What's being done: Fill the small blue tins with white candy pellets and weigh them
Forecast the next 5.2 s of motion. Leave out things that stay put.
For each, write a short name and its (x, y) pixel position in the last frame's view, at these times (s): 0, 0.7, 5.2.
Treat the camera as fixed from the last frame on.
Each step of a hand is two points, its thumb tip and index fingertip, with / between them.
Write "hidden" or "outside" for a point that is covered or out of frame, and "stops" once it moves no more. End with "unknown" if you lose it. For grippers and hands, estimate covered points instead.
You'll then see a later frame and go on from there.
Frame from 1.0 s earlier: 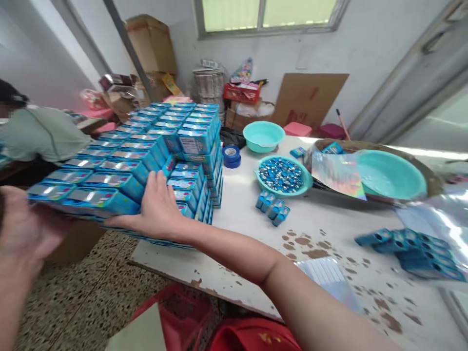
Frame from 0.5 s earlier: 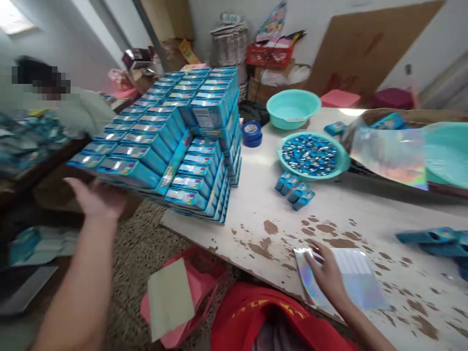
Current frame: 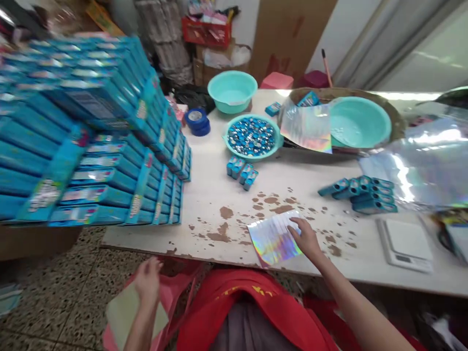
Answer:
left hand: (152, 253)/(152, 258) (255, 184)/(238, 165) (215, 299)/(214, 292)
right hand: (289, 226)/(288, 221) (301, 235)/(296, 228) (221, 266)/(225, 255)

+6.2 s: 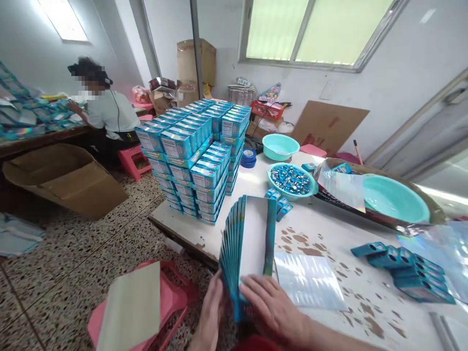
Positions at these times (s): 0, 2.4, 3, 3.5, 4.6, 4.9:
nested stack of empty blue trays: (247, 249) (254, 166) stops
blue cardboard display tray: hidden (268, 169) (267, 202) stops
blue cardboard display tray: hidden (268, 188) (281, 243) (271, 245) (269, 255) (269, 255)
blue cardboard display tray: hidden (275, 193) (294, 243) (328, 246) (317, 231) (317, 231)
right hand: (250, 306)/(235, 283) (280, 181)/(273, 178) (300, 230)/(288, 228) (339, 237)/(331, 239) (276, 216)/(283, 205) (281, 222)/(287, 211)

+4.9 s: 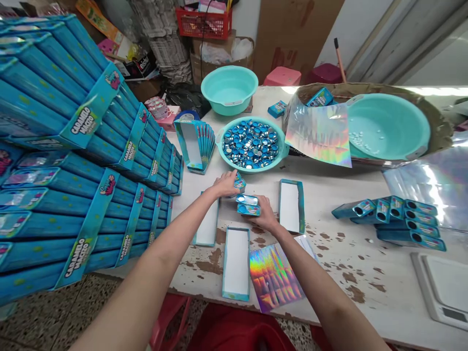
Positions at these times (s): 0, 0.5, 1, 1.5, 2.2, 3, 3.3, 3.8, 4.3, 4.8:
blue cardboard display tray: (208, 224) (208, 224) (208, 224) (206, 229) (202, 224) (207, 224) (206, 224) (211, 218) (214, 218) (216, 215)
pair of small blue tins: (238, 183) (210, 198) (214, 199) (211, 187) stops
pair of small blue tins: (248, 205) (257, 209) (257, 209) (209, 225) (206, 212) (206, 211) (205, 212) (211, 203) (212, 207) (214, 199)
left hand: (241, 191)/(238, 172) (208, 207)/(213, 181) (207, 206)/(219, 186) (200, 237)/(201, 228) (196, 228)/(195, 205) (194, 227)/(202, 217) (193, 226)/(202, 213) (201, 214)/(210, 199) (212, 190)/(207, 177) (216, 221)/(223, 215)
right hand: (245, 217)/(250, 199) (251, 217)/(263, 202) (250, 218)/(263, 205) (206, 237)/(212, 217) (206, 225)/(212, 206) (202, 212)/(203, 204) (212, 210)/(212, 198) (222, 225)/(222, 212) (219, 216)/(224, 205) (225, 213)/(225, 202)

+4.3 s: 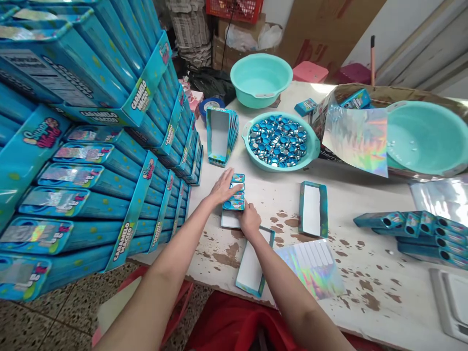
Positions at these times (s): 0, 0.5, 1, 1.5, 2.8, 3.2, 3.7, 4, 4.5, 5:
blue cardboard display tray: (233, 212) (236, 208) (238, 200) stops
pair of small blue tins: (391, 222) (391, 222) (391, 222) (391, 222) (347, 198) (350, 205) stops
handful of shiny blue round caps: hidden hidden hidden hidden hidden hidden hidden hidden (290, 156) (294, 212)
left hand: (238, 183)/(232, 169) (237, 215)/(243, 209) (239, 214)/(245, 207) (349, 236)/(346, 215) (357, 213)/(358, 190) (354, 212)/(353, 193) (299, 162)/(294, 160) (296, 162)/(294, 164) (292, 161)/(293, 158) (291, 204)/(294, 203)
right hand: (239, 210)/(244, 199) (246, 207)/(245, 196) (308, 220)/(315, 207) outside (408, 204)/(388, 195) (401, 249)/(391, 247) (456, 160)/(452, 159) (423, 147)/(436, 141) (345, 197)/(335, 195) (291, 194)/(291, 198)

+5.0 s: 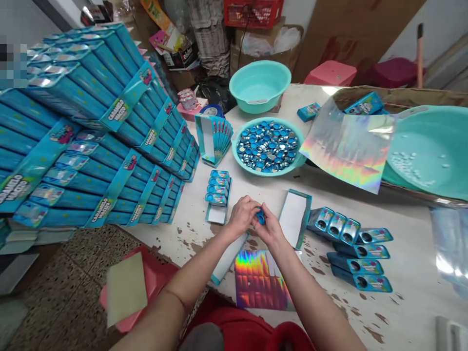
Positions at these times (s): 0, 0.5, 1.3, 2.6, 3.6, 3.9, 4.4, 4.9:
blue cardboard display tray: (229, 257) (229, 257) (229, 257) (229, 257) (229, 257) (228, 251) (221, 251) (221, 251)
pair of small blue tins: (328, 223) (328, 223) (332, 217) (323, 213) (328, 204) (222, 214) (216, 210) (214, 208)
small blue tin: (350, 232) (350, 232) (350, 232) (333, 219) (345, 231) stops
handful of shiny blue round caps: (260, 216) (265, 252) (370, 244) hidden hidden hidden hidden hidden
left hand: (258, 209)/(263, 209) (259, 219)/(261, 219) (322, 223)/(319, 212) (332, 225)/(322, 206) (332, 221)/(322, 181) (222, 223)/(225, 199) (211, 218)/(220, 200) (227, 214)/(229, 193)
right hand: (261, 199)/(260, 203) (261, 238)/(262, 240) (355, 236)/(366, 239) (338, 224)/(341, 224) (369, 239)/(365, 232) (250, 227)/(248, 223) (229, 212)/(230, 207) (252, 206)/(249, 203)

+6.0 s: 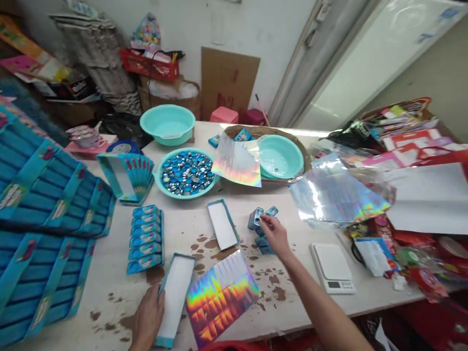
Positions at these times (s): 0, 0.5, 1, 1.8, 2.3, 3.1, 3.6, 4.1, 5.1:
blue cardboard display tray: (174, 298) (177, 292) (180, 287) (195, 249) (194, 251) (213, 235) stops
handful of shiny blue round caps: hidden hidden hidden hidden (195, 176) (251, 225) (279, 222) (292, 231) hidden
right hand: (261, 221)/(258, 217) (278, 168)/(277, 166) (281, 165)/(283, 166) (195, 180)/(193, 176) (191, 177)/(192, 176) (253, 220)/(248, 227) (280, 219)/(277, 218) (294, 219)/(287, 220) (268, 216)/(271, 212)

